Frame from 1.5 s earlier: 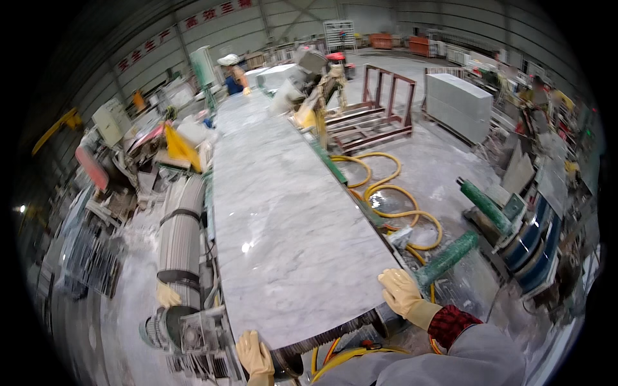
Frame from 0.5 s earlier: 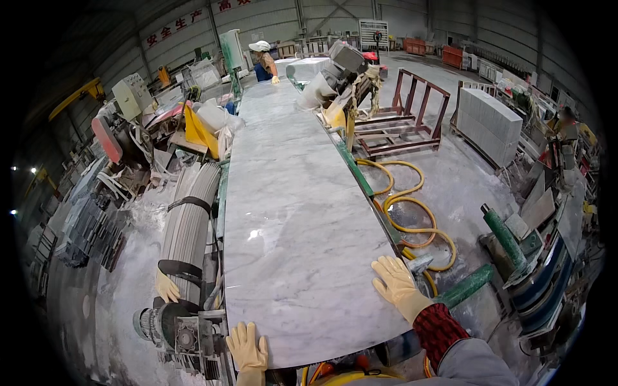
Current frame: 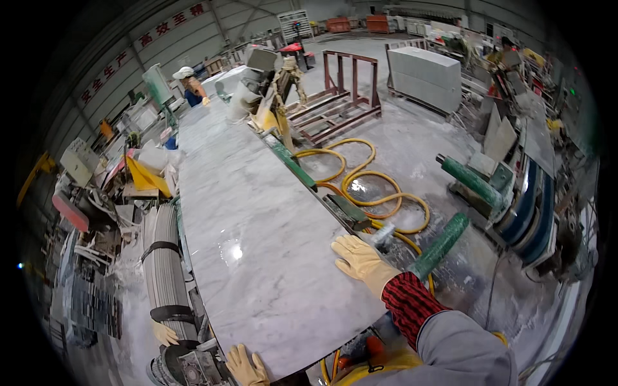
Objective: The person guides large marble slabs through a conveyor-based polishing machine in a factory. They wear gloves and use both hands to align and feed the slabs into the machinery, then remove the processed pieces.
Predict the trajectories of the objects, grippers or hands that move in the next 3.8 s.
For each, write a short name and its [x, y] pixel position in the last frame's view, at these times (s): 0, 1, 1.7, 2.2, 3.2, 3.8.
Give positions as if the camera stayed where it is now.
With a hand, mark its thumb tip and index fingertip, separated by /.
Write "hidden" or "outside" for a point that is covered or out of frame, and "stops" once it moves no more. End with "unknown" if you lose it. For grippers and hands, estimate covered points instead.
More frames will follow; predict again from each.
white marble slab: [295, 314] [298, 322] [310, 316] [314, 320] [326, 339] [436, 266]
left hand: [257, 355]/[241, 347] [260, 352]/[245, 342] [267, 367]/[253, 355] outside/[267, 375] [277, 354]/[262, 350] [359, 308]/[348, 312]
right hand: [339, 263]/[335, 245] [381, 323]/[389, 308] [332, 331]/[331, 332] [343, 350]/[347, 344] [363, 365]/[357, 373] [460, 296]/[452, 290]

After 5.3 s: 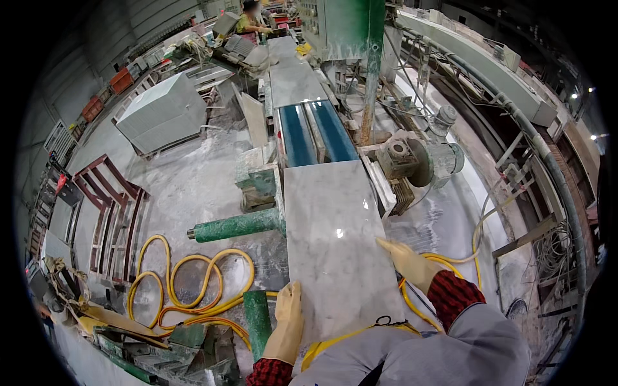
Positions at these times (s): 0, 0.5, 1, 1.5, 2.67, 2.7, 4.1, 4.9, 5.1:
white marble slab: [336, 246] [335, 199] [327, 143] [322, 139] [312, 133] stops
left hand: [299, 286]/[297, 286] [304, 297]/[308, 304] [294, 233]/[303, 241] [298, 226]/[308, 235] [302, 208]/[311, 212] [301, 211]/[311, 213] [321, 376]/[328, 371] outside outside
right hand: [388, 256]/[377, 244] [385, 273]/[392, 280] [372, 219]/[366, 233] [365, 214]/[357, 228] [365, 186]/[361, 193] [364, 185]/[361, 191] [302, 219]/[300, 240] outside outside

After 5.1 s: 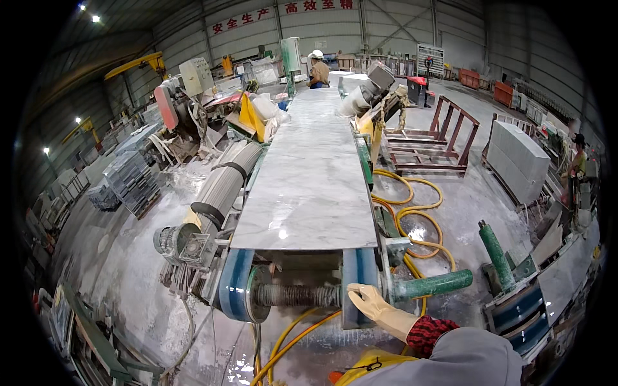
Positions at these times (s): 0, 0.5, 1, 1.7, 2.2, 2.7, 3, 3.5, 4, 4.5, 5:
left hand: [277, 359]/[283, 360] [249, 314]/[250, 314] [253, 263]/[248, 254] [259, 251]/[254, 243] [257, 253]/[253, 242] [254, 251]/[249, 240] stops
right hand: [351, 293]/[349, 288] [347, 254]/[353, 239] [349, 253]/[353, 241] [362, 257]/[365, 245] [362, 256]/[365, 247] [359, 255]/[363, 242] [359, 256]/[362, 244] stops

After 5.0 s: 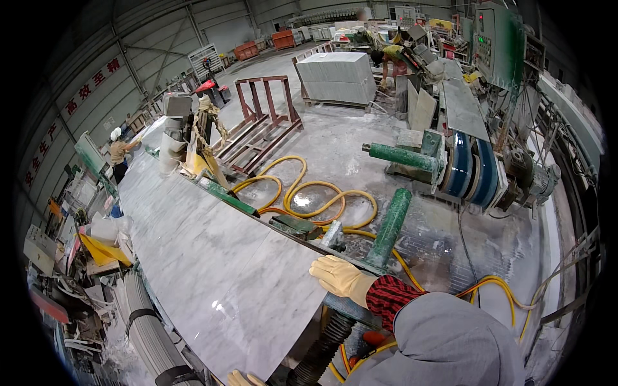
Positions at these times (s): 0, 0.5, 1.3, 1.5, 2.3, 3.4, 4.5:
left hand: [249, 375]/[234, 372] [250, 376]/[234, 373] [253, 378]/[236, 374] [254, 379]/[237, 375] [256, 381]/[239, 376] [258, 383]/[243, 379] outside/[246, 383]
right hand: [322, 280]/[313, 271] [324, 281]/[315, 272] [326, 283]/[317, 274] [327, 283]/[318, 274] [329, 284]/[320, 275] [333, 286]/[325, 277] [336, 289]/[328, 279]

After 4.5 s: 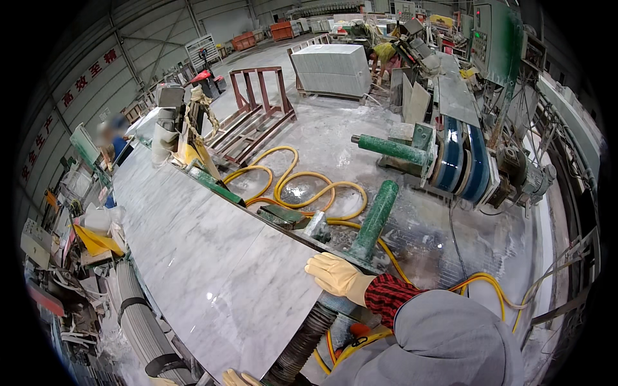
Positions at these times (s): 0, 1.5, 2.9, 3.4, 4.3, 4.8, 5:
white marble slab: [249, 310] [249, 310] [260, 320] [260, 314] [306, 321] [341, 242] [390, 199]
left hand: [245, 375]/[229, 371] [252, 376]/[239, 373] [256, 381]/[239, 376] [257, 381]/[239, 374] [240, 362]/[231, 362] [253, 309]/[247, 310] [326, 249]/[317, 253]
right hand: [318, 279]/[310, 269] [326, 278]/[317, 271] [331, 338]/[328, 333] [299, 333]/[304, 335] [329, 359]/[328, 363] [372, 291]/[374, 291] [422, 224]/[420, 228]

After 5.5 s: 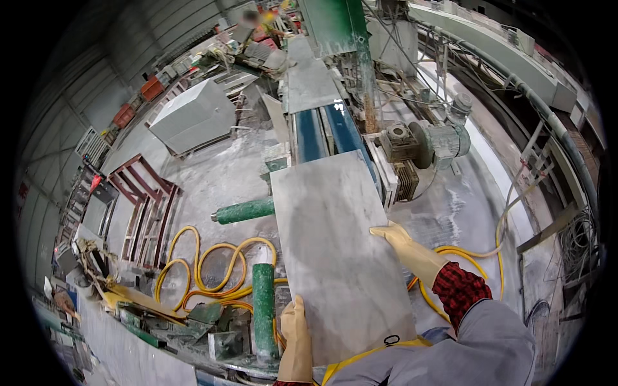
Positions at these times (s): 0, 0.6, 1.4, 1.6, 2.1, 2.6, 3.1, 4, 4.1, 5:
white marble slab: [340, 253] [343, 227] [334, 164] [331, 158] [330, 153] [330, 150] [330, 145] [330, 141] [330, 140] [329, 146]
left hand: [296, 296]/[303, 297] [301, 252]/[305, 264] [303, 224]/[306, 231] [301, 224]/[305, 230] [306, 217]/[318, 226] [305, 210]/[316, 223] [305, 206]/[316, 216] [317, 199]/[328, 211] [319, 201]/[329, 213] [313, 327]/[320, 327]
right hand: [370, 229]/[369, 225] [371, 205]/[372, 208] [375, 218]/[378, 222] [377, 208]/[374, 220] [372, 206]/[363, 225] [370, 201]/[361, 217] [368, 192]/[360, 208] [374, 186]/[373, 207] [374, 190]/[373, 211] [317, 255]/[328, 267]

